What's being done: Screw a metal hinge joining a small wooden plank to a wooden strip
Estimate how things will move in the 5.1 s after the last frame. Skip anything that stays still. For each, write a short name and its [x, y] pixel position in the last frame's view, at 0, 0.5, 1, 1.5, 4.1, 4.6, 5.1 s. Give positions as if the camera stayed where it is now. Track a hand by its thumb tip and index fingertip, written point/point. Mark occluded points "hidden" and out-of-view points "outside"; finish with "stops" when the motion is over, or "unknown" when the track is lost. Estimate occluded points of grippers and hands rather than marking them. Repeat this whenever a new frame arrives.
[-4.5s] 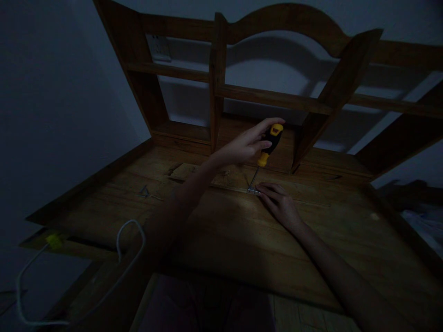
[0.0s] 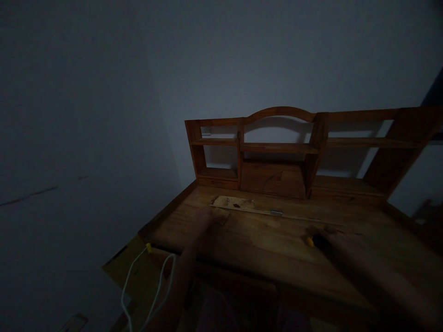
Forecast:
yellow and black screwdriver: hidden hidden hidden [293, 214] [281, 223] [291, 220] [296, 212]
small square wooden plank: hidden [222, 216] [279, 223] [279, 222] [271, 231] [270, 222] [276, 222]

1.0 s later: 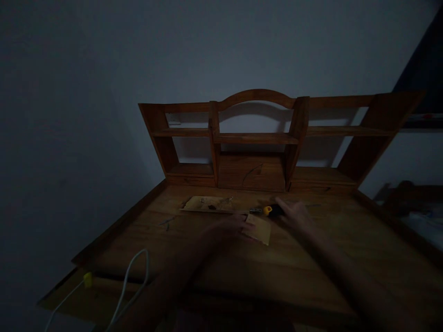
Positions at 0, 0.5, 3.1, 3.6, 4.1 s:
yellow and black screwdriver: hidden [274, 213] [261, 224] [271, 220] [276, 211]
small square wooden plank: [257, 229] [258, 225] [249, 237] [248, 226] [255, 225]
left hand: [259, 229]/[260, 228] [258, 232]/[262, 222] [250, 232]/[248, 232] [244, 223]/[251, 216] [254, 225]/[256, 217]

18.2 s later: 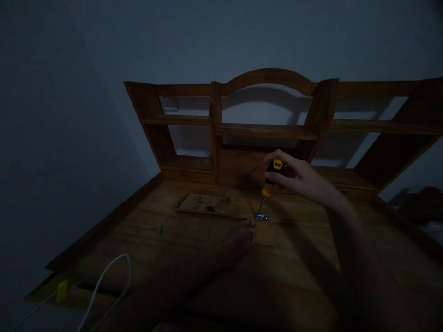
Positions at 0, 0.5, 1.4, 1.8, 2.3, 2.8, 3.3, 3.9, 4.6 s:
right hand: [268, 175]/[264, 166] [261, 176]/[265, 167] [268, 179]/[261, 165] [267, 184]/[262, 170] [266, 186]/[266, 178] [270, 183]/[273, 169] [275, 185]/[262, 167] [266, 185]/[263, 173] [272, 185]/[265, 173]

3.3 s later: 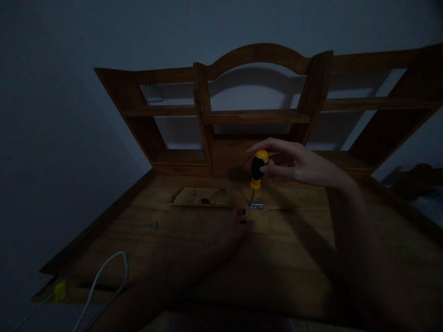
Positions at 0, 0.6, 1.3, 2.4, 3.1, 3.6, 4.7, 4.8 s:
right hand: [264, 172]/[251, 153] [256, 172]/[252, 160] [262, 172]/[254, 160] [256, 173]/[251, 159] [251, 171]/[255, 159] [256, 170]/[256, 160] [252, 175]/[250, 162] [259, 177]/[251, 163]

